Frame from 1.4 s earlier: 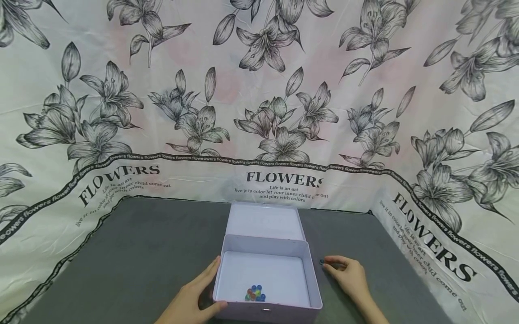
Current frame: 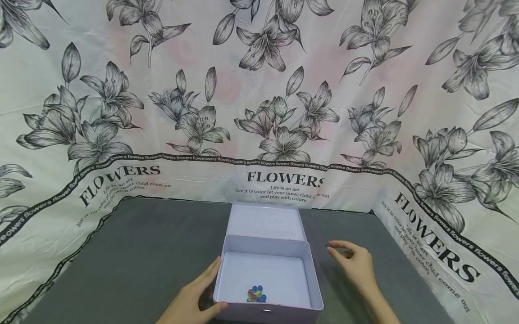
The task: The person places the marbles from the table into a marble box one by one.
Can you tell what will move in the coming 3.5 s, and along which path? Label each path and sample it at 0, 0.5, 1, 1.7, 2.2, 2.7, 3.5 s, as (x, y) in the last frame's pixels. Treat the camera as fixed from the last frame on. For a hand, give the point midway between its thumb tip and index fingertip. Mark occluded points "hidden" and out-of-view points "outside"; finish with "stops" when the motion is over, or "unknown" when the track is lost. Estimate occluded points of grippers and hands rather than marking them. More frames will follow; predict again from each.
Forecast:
blue glass marble: (328, 246) (325, 234) (300, 236) (267, 232) (265, 239) (261, 262) (256, 279)
right hand: (331, 245) (327, 234) (304, 236) (272, 232) (268, 239) (265, 261) (266, 257)

